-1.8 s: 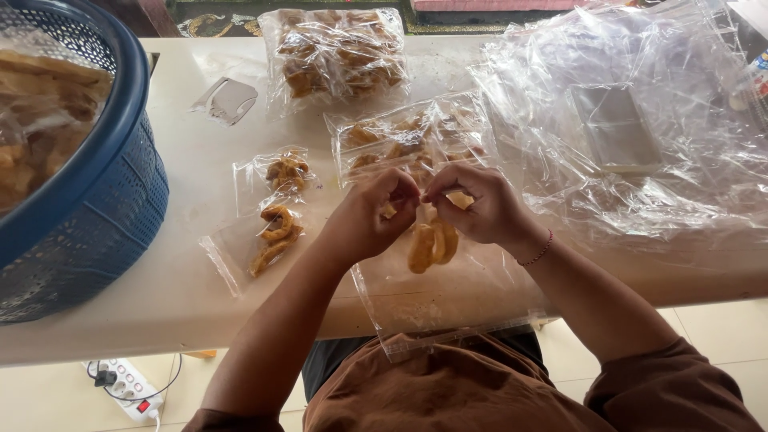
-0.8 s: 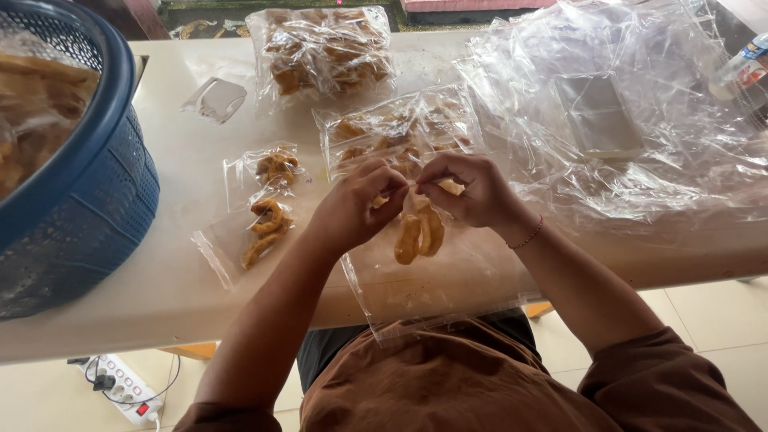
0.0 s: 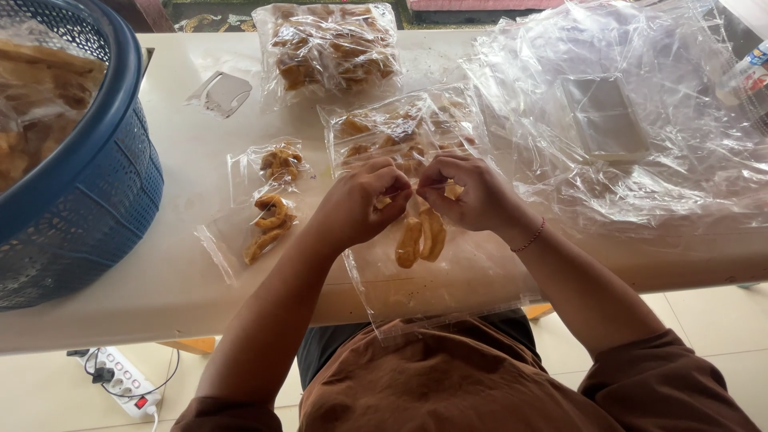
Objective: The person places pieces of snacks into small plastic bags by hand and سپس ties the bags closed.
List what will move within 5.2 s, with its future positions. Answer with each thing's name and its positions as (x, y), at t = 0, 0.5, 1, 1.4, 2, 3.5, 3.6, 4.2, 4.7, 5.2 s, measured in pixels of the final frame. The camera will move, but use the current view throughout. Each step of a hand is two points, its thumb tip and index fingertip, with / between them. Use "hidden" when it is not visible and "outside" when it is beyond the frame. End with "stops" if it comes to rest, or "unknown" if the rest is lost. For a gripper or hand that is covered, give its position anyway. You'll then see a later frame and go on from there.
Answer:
left hand: (410, 196)/(402, 195) (412, 194)/(407, 199) (412, 203)/(409, 200) (415, 200)/(407, 201) (410, 197)/(403, 203) stops
right hand: (424, 193)/(421, 187) (425, 191)/(421, 188) (426, 196)/(427, 192) (420, 195)/(422, 191) (427, 188)/(428, 192) (426, 196)/(429, 202) (426, 193)/(426, 199) (423, 198)/(422, 198) (423, 206)/(425, 204) (424, 200)/(421, 199)

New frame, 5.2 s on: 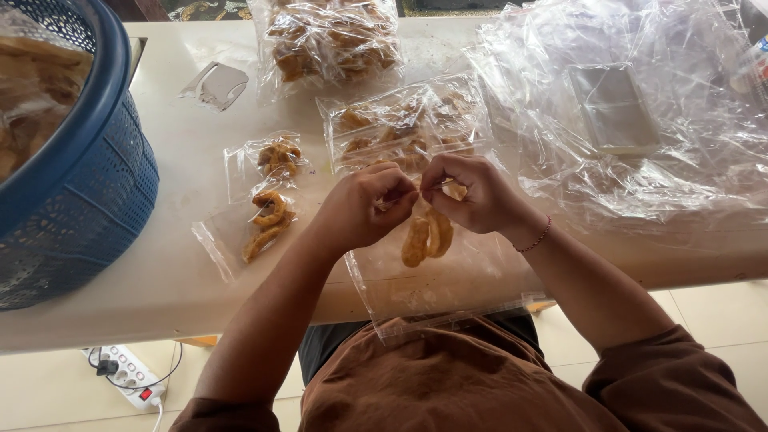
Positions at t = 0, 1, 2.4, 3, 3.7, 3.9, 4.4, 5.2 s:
small clear bag of long snack pieces: (426, 230) (429, 228) (432, 198) (422, 223) (425, 218) (427, 221) (428, 226) (432, 220)
left hand: (415, 196)/(405, 202) (415, 199)/(409, 203) (407, 179)/(406, 186) (412, 189)/(409, 189) (411, 190)/(413, 192) (406, 196)/(406, 204) (413, 199)/(403, 202) (412, 198)/(406, 200)
right hand: (425, 194)/(423, 193) (429, 194)/(428, 195) (443, 157)/(447, 150) (421, 190)/(420, 185) (426, 185)/(422, 186) (422, 188)/(418, 193) (430, 189)/(432, 197) (429, 192)/(425, 186)

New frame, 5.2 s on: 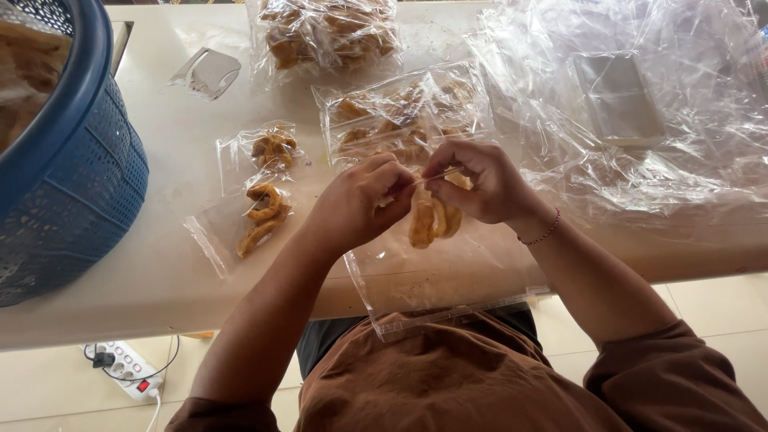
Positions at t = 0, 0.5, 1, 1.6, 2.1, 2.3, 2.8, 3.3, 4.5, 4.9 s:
small clear bag of long snack pieces: (433, 212) (437, 217) (439, 203) (513, 218) (543, 311) (472, 338) (458, 183) (433, 129) hidden hidden
large clear bag holding snack packets: (414, 172) (414, 172) (414, 172) (414, 172) (415, 179) (419, 180) (422, 183) (403, 166) (427, 194) (422, 194)
left hand: (413, 190)/(406, 192) (416, 195)/(414, 204) (414, 193)/(409, 196) (427, 282)/(429, 229) (389, 273)/(404, 278) (407, 266)/(418, 244) (428, 266)/(457, 239) (434, 287)/(462, 269) (427, 170)/(439, 126) (392, 133)/(369, 81)
right hand: (430, 183)/(426, 178) (428, 191)/(427, 192) (444, 212)/(423, 183) (532, 225)/(525, 170) (574, 282)/(525, 265) (479, 301)/(445, 287) (451, 201)/(447, 165) (426, 122)/(451, 70) (404, 411)/(363, 367) (437, 266)/(433, 225)

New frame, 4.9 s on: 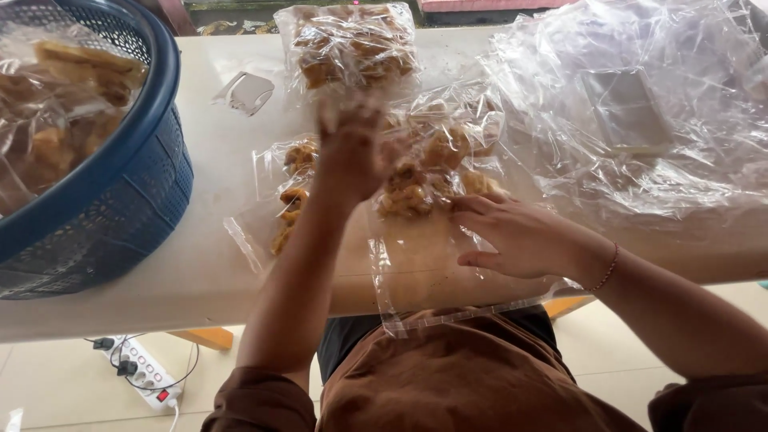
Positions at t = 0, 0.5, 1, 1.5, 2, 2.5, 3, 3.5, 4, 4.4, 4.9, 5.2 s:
small clear bag of curled snack pieces: (278, 223) (286, 223) (304, 172) (420, 211) (437, 219) (439, 214) (440, 212) (438, 210) (440, 201) (439, 209) (436, 204) (437, 202)
left hand: (413, 142)/(392, 96) (265, 235)/(218, 229) (317, 156)/(290, 129) (427, 165)/(414, 154) (425, 173)/(432, 161) (430, 175)/(435, 161) (434, 181)/(435, 167) (422, 169)/(426, 166) (412, 166)/(427, 163) (424, 178)/(415, 180) (420, 165)/(425, 162) (417, 170)/(423, 156)
right hand: (457, 265)/(452, 227) (469, 195)/(457, 169) (456, 189)/(444, 159) (452, 166)/(436, 134) (451, 173)/(445, 156) (454, 170)/(453, 161) (449, 182)/(452, 165) (455, 168)/(453, 160) (468, 159)/(461, 155) (451, 178)/(461, 167) (456, 156)/(454, 162) (459, 162)/(456, 157)

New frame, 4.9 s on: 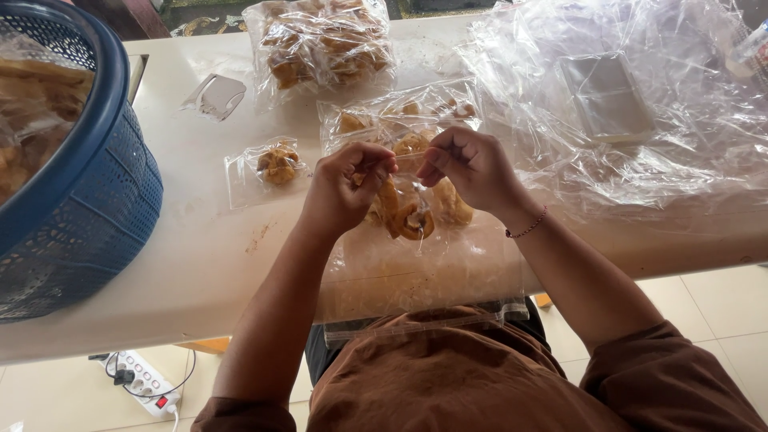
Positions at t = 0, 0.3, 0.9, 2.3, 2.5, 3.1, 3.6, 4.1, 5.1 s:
small clear bag of curled snack pieces: (407, 204) (408, 202) (415, 203) (419, 202) (416, 206) (420, 200) (422, 204) (420, 211) (425, 214)
left hand: (390, 164)/(394, 161) (387, 169)/(392, 155) (388, 178)/(394, 175) (395, 181)/(398, 175) (392, 182)/(394, 167) (395, 177)/(401, 172) (407, 191)/(413, 181) (403, 188)/(406, 183) (413, 194)/(414, 188)
right hand: (427, 153)/(426, 159) (432, 158)/(428, 153) (434, 167)/(435, 158) (429, 169)/(428, 157) (424, 175)/(427, 160) (421, 165)/(422, 161) (424, 174)/(423, 172) (418, 173)/(416, 170) (425, 183)/(420, 182)

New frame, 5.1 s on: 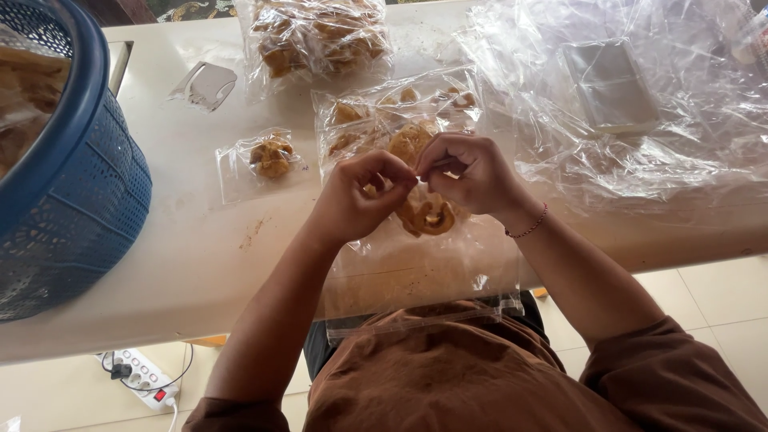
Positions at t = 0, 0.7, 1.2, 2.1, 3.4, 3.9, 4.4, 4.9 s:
small clear bag of curled snack pieces: (425, 206) (418, 195) (509, 129) (556, 319) (485, 173) (470, 131) (445, 135) hidden
large clear bag holding snack packets: (412, 194) (412, 194) (412, 194) (427, 174) (436, 172) (423, 162) (425, 170) (427, 169)
left hand: (413, 186)/(414, 179) (402, 174)/(391, 151) (412, 176)/(403, 130) (435, 252)/(447, 252) (458, 252)/(482, 232) (501, 245)/(509, 176) (450, 178)/(433, 123) (453, 183)/(434, 123)
right hand: (425, 174)/(419, 173) (423, 189)/(405, 164) (545, 105)/(518, 72) (574, 278)/(537, 271) (456, 189)/(456, 181) (478, 123)/(463, 95) (451, 135)/(466, 109) (439, 137)/(460, 109)

